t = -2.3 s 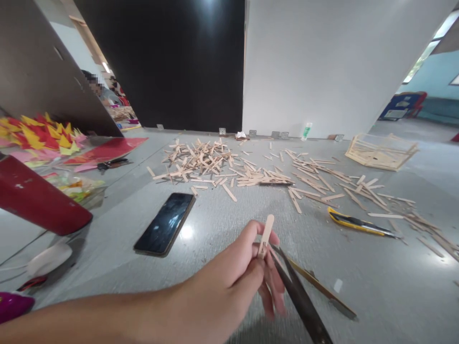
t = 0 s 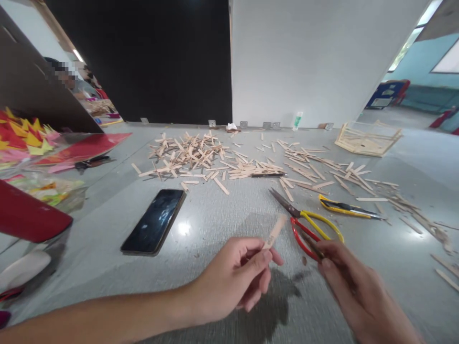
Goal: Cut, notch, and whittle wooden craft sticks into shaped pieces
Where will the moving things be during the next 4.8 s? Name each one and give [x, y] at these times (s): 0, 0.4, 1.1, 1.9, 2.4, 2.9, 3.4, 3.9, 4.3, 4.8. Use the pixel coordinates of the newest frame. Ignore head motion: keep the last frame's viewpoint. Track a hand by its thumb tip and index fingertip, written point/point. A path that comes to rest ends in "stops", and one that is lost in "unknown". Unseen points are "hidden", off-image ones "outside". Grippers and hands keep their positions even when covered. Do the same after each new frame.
wooden craft stick with dark markings: [270, 242] [292, 277] [322, 311] [324, 318] [320, 325] [297, 299] [275, 291] stops
slim brass-colored craft knife: [321, 256] [302, 283] hidden hidden hidden [325, 294] [295, 284] [293, 287] [296, 288] [297, 289]
left hand: [278, 248]/[278, 269] [292, 274]/[288, 322] [327, 305]/outside [316, 306]/outside [315, 313]/outside [291, 292]/[288, 315] [274, 279]/[273, 291] [272, 277]/[271, 290] stops
right hand: [318, 259]/[313, 257] [309, 283]/[295, 289] [329, 319]/[313, 343] [324, 312]/[308, 321] [327, 323]/outside [305, 275]/[296, 287] [291, 275]/[283, 282] [293, 280]/[280, 282] [293, 279]/[282, 285] [293, 279]/[283, 285]

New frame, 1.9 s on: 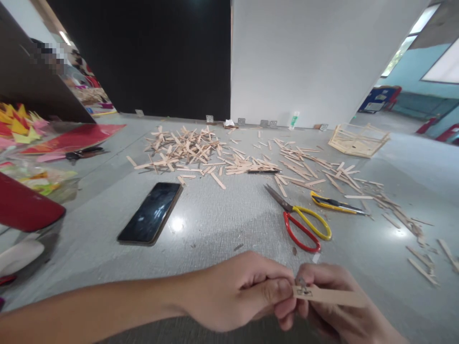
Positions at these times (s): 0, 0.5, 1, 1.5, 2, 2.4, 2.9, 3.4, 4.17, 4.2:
wooden craft stick with dark markings: [310, 293] [306, 299] [287, 281] [267, 277] stops
slim brass-colored craft knife: hidden hidden [311, 265] [289, 264] [287, 266] [289, 267] [290, 268] [291, 268] [296, 266] [296, 267]
left hand: [303, 283]/[283, 321] [302, 289]/[275, 318] [282, 275]/[278, 296] [267, 266]/[265, 277] [264, 265]/[263, 277] stops
right hand: [310, 289]/[296, 300] [312, 297]/[287, 319] [295, 262]/[287, 273] [282, 263]/[274, 270] [284, 267]/[272, 270] [283, 267]/[274, 272] [284, 266]/[274, 273] [283, 268]/[274, 273] [286, 272]/[276, 277] [285, 273]/[276, 277]

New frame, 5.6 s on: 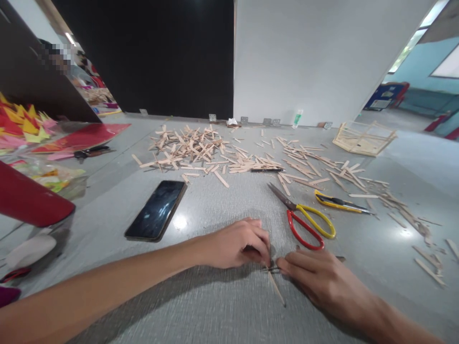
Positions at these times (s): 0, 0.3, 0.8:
wooden craft stick with dark markings: [270, 274] [271, 275] [276, 246]
slim brass-colored craft knife: [305, 264] [306, 264] [309, 254]
left hand: [269, 264]/[265, 274] [268, 263]/[266, 273] [269, 243]/[265, 249]
right hand: [290, 273]/[282, 277] [290, 268]/[281, 274] [303, 247]/[287, 242]

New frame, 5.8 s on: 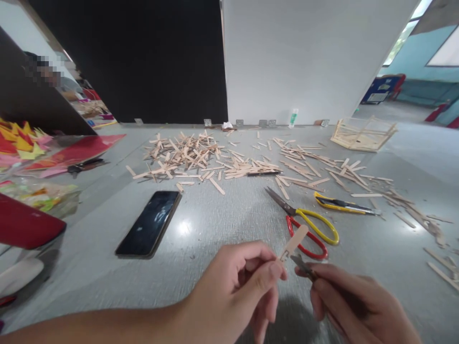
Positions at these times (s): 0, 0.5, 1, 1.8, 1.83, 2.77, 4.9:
wooden craft stick with dark markings: [285, 254] [294, 267] [299, 281] [295, 277] [295, 277] [294, 272] [277, 235]
left hand: [290, 260]/[283, 288] [307, 273]/[299, 313] [310, 293]/[294, 332] [308, 299]/[283, 325] [307, 296]/[283, 323] [294, 285]/[278, 305] [285, 248]/[280, 252]

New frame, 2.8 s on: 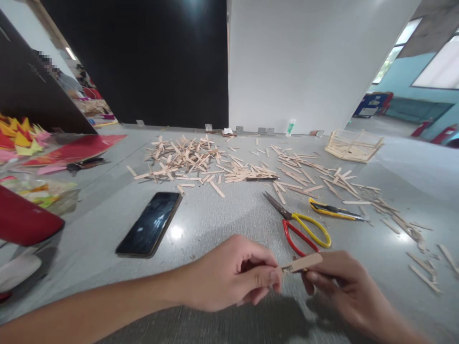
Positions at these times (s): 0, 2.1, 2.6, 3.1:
wooden craft stick with dark markings: [290, 268] [276, 232] [273, 231] [275, 234]
scissors with red and yellow handles: [292, 218] [292, 218] [292, 218] [303, 222]
slim brass-colored craft knife: [319, 276] [308, 267] stops
left hand: [290, 279]/[275, 298] [283, 243]/[278, 248] [271, 231]/[271, 251] [272, 232]/[259, 258]
right hand: [301, 274]/[301, 293] [289, 222]/[301, 253] [297, 216]/[301, 229] [315, 234]/[316, 235]

